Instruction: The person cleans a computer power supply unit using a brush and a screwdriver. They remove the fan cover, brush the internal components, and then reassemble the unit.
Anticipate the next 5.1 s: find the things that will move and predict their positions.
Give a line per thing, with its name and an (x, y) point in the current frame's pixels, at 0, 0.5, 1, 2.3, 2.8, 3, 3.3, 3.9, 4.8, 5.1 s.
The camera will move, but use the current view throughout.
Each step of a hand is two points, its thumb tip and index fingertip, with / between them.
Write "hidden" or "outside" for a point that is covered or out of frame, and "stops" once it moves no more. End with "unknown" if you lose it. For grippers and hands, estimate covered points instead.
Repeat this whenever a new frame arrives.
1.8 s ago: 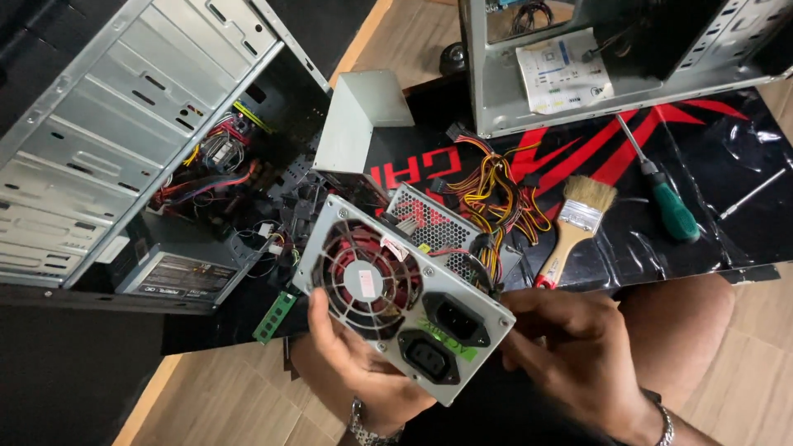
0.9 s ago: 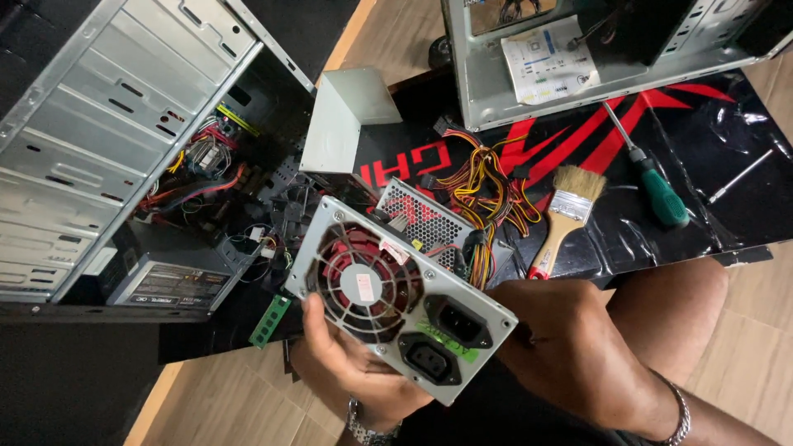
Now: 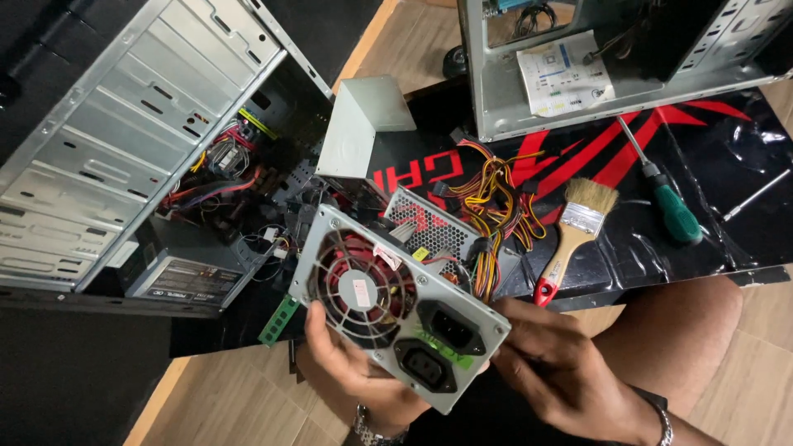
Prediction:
open power supply unit with cables: (403, 297) (373, 272) (373, 263) (400, 267) (388, 274) (381, 274) (381, 276) (398, 292) (427, 299) (424, 307)
wooden paintbrush with red tip: (572, 235) (572, 235) (572, 226) (551, 346) (540, 318) (550, 309) (530, 278) (562, 271) (552, 239) (552, 239)
left hand: (434, 357)/(318, 309) (401, 334)/(288, 268) (390, 323)/(299, 271) (447, 329)/(337, 261) (431, 335)/(337, 260) (427, 330)/(330, 260) (433, 334)/(328, 270) (433, 335)/(343, 289) (398, 329)/(360, 316) (453, 376)/(388, 344)
right hand: (495, 350)/(490, 362) (506, 347)/(502, 335) (524, 330)/(524, 274) (527, 323)/(543, 318) (497, 324)/(503, 311) (578, 291)/(526, 291) (485, 297)/(490, 278) (511, 258)/(520, 244) (513, 277)/(507, 260) (473, 290)/(468, 277)

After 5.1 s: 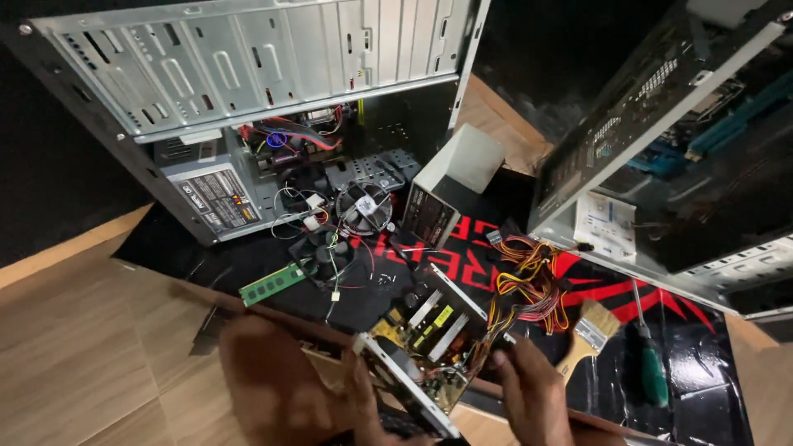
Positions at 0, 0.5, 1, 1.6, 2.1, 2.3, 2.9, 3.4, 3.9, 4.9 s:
open power supply unit with cables: (431, 347) (461, 366) (485, 327) (486, 338) (487, 337) (483, 339) (487, 366) (541, 396) (526, 386) (535, 373)
left hand: (417, 426)/(366, 363) (453, 432)/(398, 414) (470, 389)/(426, 350) (503, 410)/(481, 376) (510, 351)/(497, 322) (504, 312)/(509, 279) (466, 308)/(455, 317) (533, 343)/(500, 325) (516, 300)/(542, 301) (504, 303)/(501, 294)
right hand: (501, 356)/(496, 342) (545, 378)/(528, 339) (561, 391)/(540, 366) (524, 278)/(534, 259) (540, 274)/(537, 260) (557, 311)/(571, 283) (535, 414)/(538, 382) (587, 384)/(580, 350) (529, 331)/(531, 326) (517, 333)/(525, 311)

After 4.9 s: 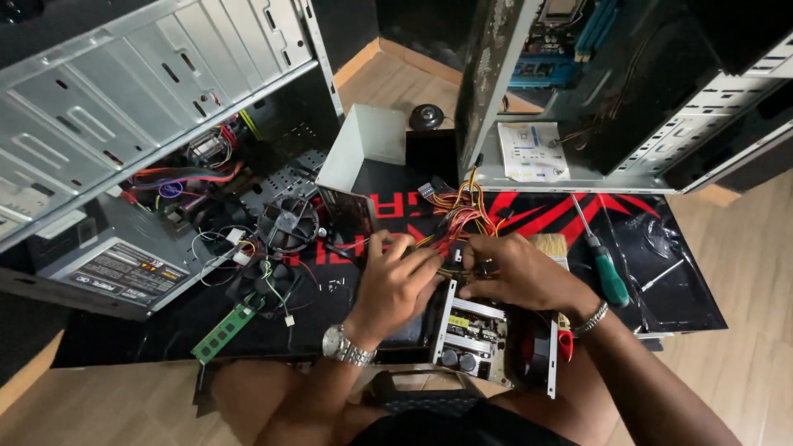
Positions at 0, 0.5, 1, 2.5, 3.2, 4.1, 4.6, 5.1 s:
open power supply unit with cables: (493, 328) (487, 331) (462, 324) (493, 330) (499, 334) (492, 342) (490, 329) (497, 313)
left hand: (444, 273)/(439, 264) (439, 276)/(443, 258) (415, 277)/(415, 234) (457, 344)/(450, 266) (477, 290)/(454, 273) (464, 276)/(461, 261) (471, 278)/(473, 261) (456, 263)/(464, 256)
right hand: (465, 297)/(467, 272) (465, 289)/(468, 276) (473, 293)/(475, 279) (465, 297)/(485, 268) (473, 291)/(479, 278) (474, 289)/(486, 287) (476, 288)/(480, 283) (471, 269)/(464, 258)

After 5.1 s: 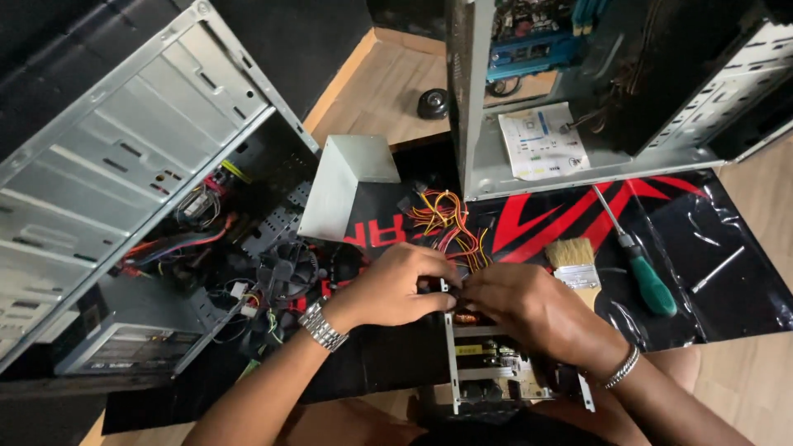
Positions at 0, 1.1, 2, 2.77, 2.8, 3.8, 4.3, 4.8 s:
open power supply unit with cables: (506, 353) (513, 359) (517, 360) (518, 362) (518, 364) (496, 366) (490, 373) (473, 371)
left hand: (453, 300)/(463, 290) (459, 295)/(469, 284) (451, 309)/(452, 272) (449, 337)/(443, 295) (447, 334)/(443, 296) (441, 315)/(443, 295) (430, 316)/(437, 297) (440, 377)/(427, 314)
right hand: (470, 308)/(460, 296) (471, 292)/(479, 300) (474, 329)/(462, 298) (456, 325)/(464, 312) (457, 325)/(464, 313) (448, 333)/(443, 331) (447, 344)/(435, 325) (446, 339)/(441, 322)

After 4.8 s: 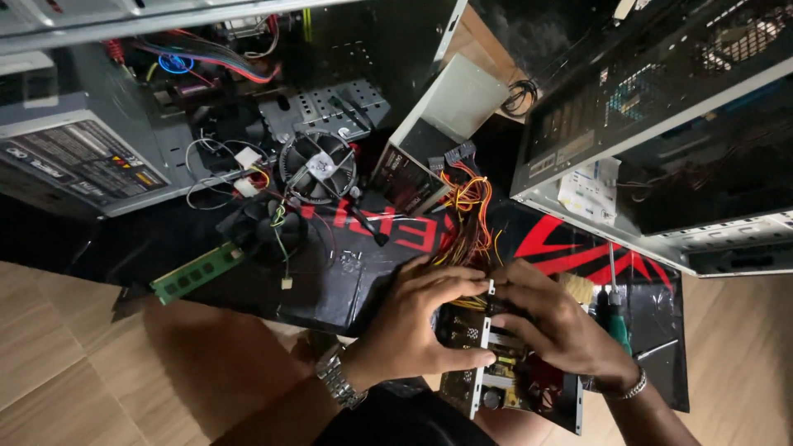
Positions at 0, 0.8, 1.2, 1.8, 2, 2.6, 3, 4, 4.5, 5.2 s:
open power supply unit with cables: (518, 365) (519, 369) (524, 373) (529, 371) (533, 374) (533, 376) (543, 352) (576, 313) (584, 312) (580, 319)
left hand: (492, 361)/(487, 292) (489, 372)/(487, 293) (490, 377)/(486, 298) (495, 373)/(492, 297) (494, 371)/(492, 296) (477, 325)/(483, 299) (484, 314)/(480, 300) (520, 336)/(511, 330) (542, 339)/(516, 338) (542, 351)/(550, 333)
right hand: (491, 323)/(484, 304) (494, 330)/(474, 312) (492, 337)/(482, 324) (496, 329)/(486, 313) (497, 327)/(485, 310) (495, 336)/(487, 310) (468, 361)/(494, 332) (529, 355)/(534, 357) (542, 352)/(544, 349) (551, 351)/(553, 350)

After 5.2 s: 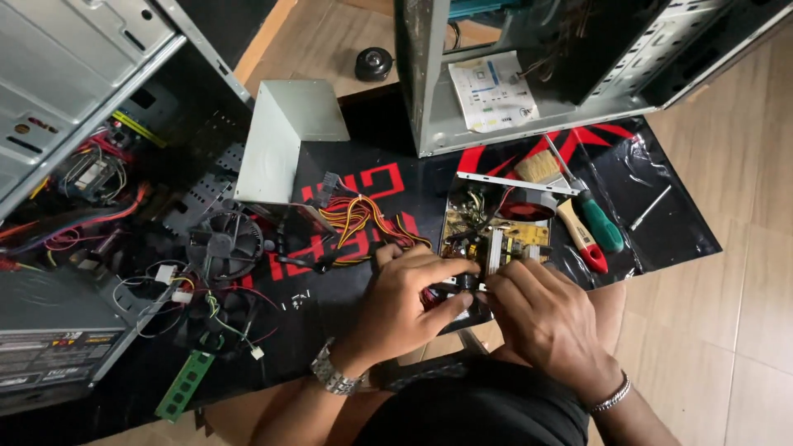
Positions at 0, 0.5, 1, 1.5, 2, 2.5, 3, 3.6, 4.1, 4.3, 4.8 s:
open power supply unit with cables: (498, 245) (501, 244) (501, 244) (500, 242) (494, 240) (490, 231) (479, 228) (478, 231) (479, 234) (484, 234) (487, 231)
right hand: (485, 291)/(491, 287) (484, 293)/(497, 292) (487, 291)/(497, 289) (487, 294)/(493, 282) (499, 291)/(498, 280) (499, 292)/(500, 274) (488, 289)/(498, 272) (493, 284)/(493, 270) (493, 293)/(494, 284) (496, 294)/(497, 284) (494, 289)/(501, 283)

